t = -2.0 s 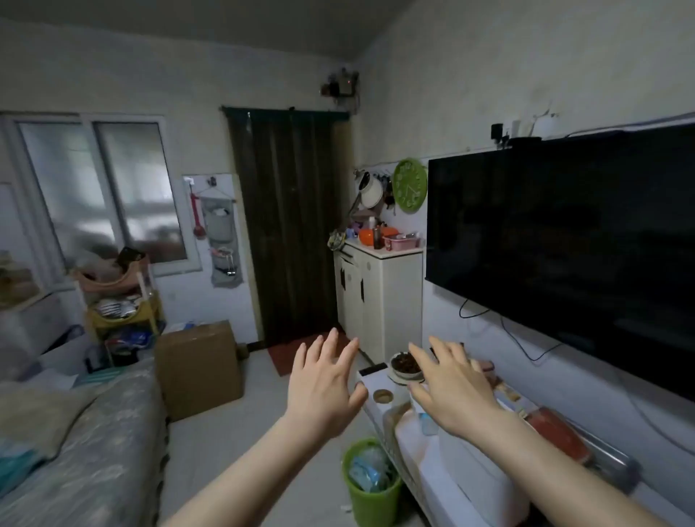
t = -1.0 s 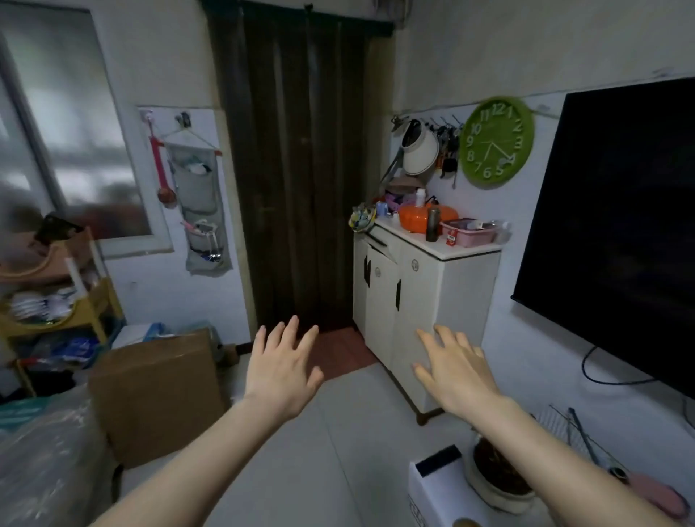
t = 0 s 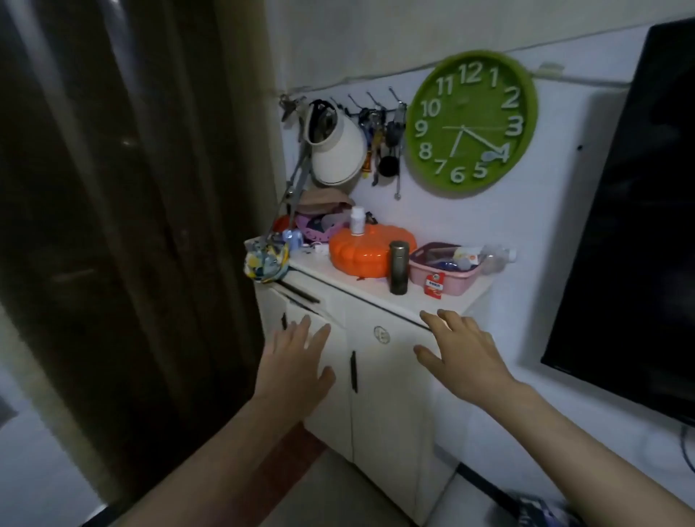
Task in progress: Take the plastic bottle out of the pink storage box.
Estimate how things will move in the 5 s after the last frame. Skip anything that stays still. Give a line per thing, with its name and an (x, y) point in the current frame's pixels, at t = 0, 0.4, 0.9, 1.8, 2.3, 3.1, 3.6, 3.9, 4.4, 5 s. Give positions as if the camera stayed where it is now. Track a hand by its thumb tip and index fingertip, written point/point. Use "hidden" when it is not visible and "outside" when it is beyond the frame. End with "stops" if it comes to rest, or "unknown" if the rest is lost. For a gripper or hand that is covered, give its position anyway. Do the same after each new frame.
clear plastic bottle with blue label: (446, 264) (446, 264) (446, 264) (446, 264) (450, 272) (443, 244) (437, 243) (410, 228) (411, 217) (438, 241)
dark metal thermos: (399, 267) (399, 267) (399, 267) (399, 267) (399, 267) (389, 265) (376, 271) (352, 283) (383, 259) (385, 255)
left hand: (334, 360)/(329, 313) (387, 279)/(395, 256) (437, 271)/(446, 250) (452, 266)/(448, 258) (445, 264)/(458, 262) (442, 260)/(455, 240) (435, 256)/(444, 235) (414, 238)/(416, 220) (411, 230)/(420, 208) (438, 256)/(449, 234)
right hand: (415, 343)/(423, 308) (429, 287)/(446, 266) (459, 283)/(477, 268) (464, 285)/(481, 279) (468, 294)/(484, 291) (469, 296)/(483, 295) (384, 282)/(412, 263) (359, 294)/(375, 277) (368, 271)/(382, 268) (386, 284)/(421, 280)

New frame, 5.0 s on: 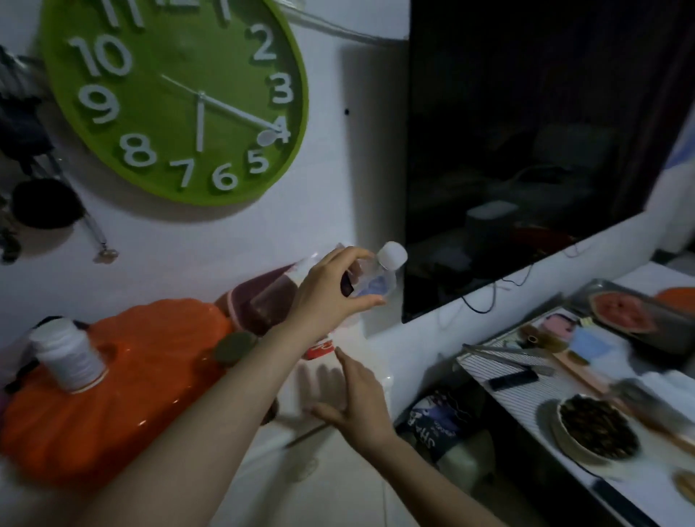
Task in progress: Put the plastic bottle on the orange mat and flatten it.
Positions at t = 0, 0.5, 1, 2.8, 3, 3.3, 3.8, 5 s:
clear plastic bottle with blue label: (367, 278) outside outside hidden outside outside outside outside
left hand: (386, 299)/(374, 260) outside outside unknown
right hand: (303, 401)/(334, 346) outside outside outside outside outside outside outside

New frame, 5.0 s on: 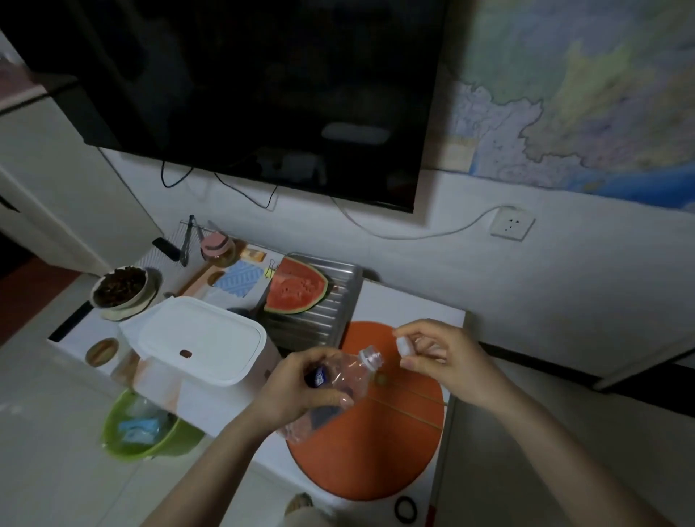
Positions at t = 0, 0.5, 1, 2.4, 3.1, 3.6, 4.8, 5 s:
clear plastic bottle with blue label: (331, 389) (322, 423) (337, 418) (345, 420) (344, 422) (343, 422) hidden hidden
left hand: (354, 403)/(352, 361) (336, 429)/(328, 405) (352, 424)/(341, 404) (343, 395)/(333, 370) (345, 400)/(337, 382) (341, 405)/(337, 382) (343, 397)/(335, 383) (339, 402)/(333, 388)
right hand: (397, 362)/(390, 337) (392, 395)/(393, 401) (388, 426)/(394, 412) (346, 386)/(353, 377) (342, 396)/(354, 382) (347, 395)/(354, 386) (342, 411)/(357, 392) (345, 409)/(358, 394)

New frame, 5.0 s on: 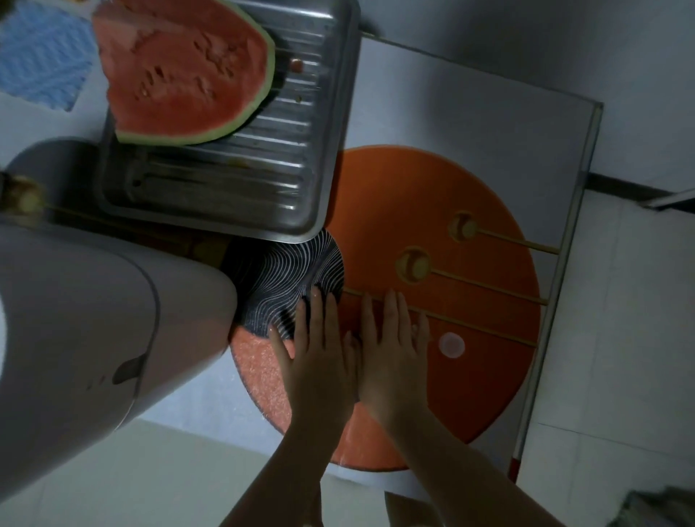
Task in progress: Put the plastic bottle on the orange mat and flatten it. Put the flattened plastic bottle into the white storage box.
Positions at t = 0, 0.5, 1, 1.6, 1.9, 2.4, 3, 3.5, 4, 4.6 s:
clear plastic bottle with blue label: hidden (358, 376) (359, 376) (366, 376) (365, 394) (426, 439) (477, 456) (465, 458) (459, 448) (464, 453)
left hand: (346, 333)/(327, 301) (347, 329)/(331, 300) (342, 325)/(324, 279) (380, 400)/(371, 325) (382, 430)/(369, 347) (452, 480)/(444, 374) (467, 480)/(491, 372) (470, 482)/(475, 367) (478, 481)/(468, 366) (481, 500)/(460, 368)
right hand: (357, 339)/(377, 304) (355, 335)/(376, 303) (378, 331)/(397, 285) (449, 356)/(448, 340) (470, 363)/(463, 350) (597, 486)/(567, 421) (665, 519)/(611, 435) (640, 505)/(608, 454) (587, 452)/(552, 431) (637, 463)/(571, 422)

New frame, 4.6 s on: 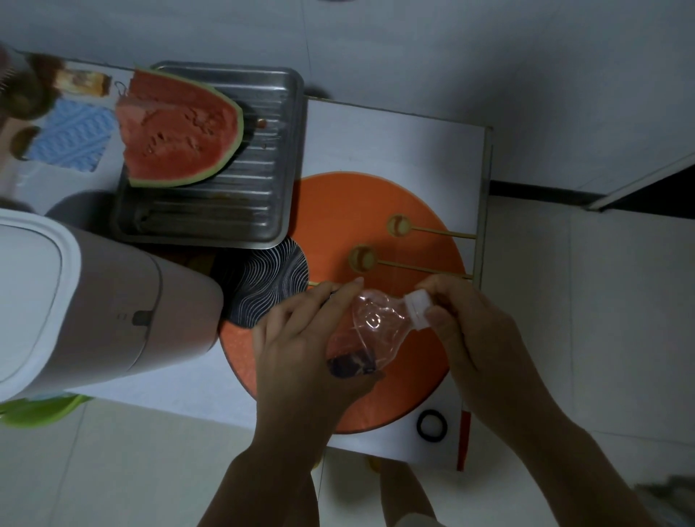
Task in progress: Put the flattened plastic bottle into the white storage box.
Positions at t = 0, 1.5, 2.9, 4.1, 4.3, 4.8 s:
clear plastic bottle with blue label: (356, 335) hidden outside hidden hidden hidden
white storage box with hinged lid: (87, 306) outside outside outside outside outside
right hand: (432, 304)/(413, 302) outside outside outside outside outside

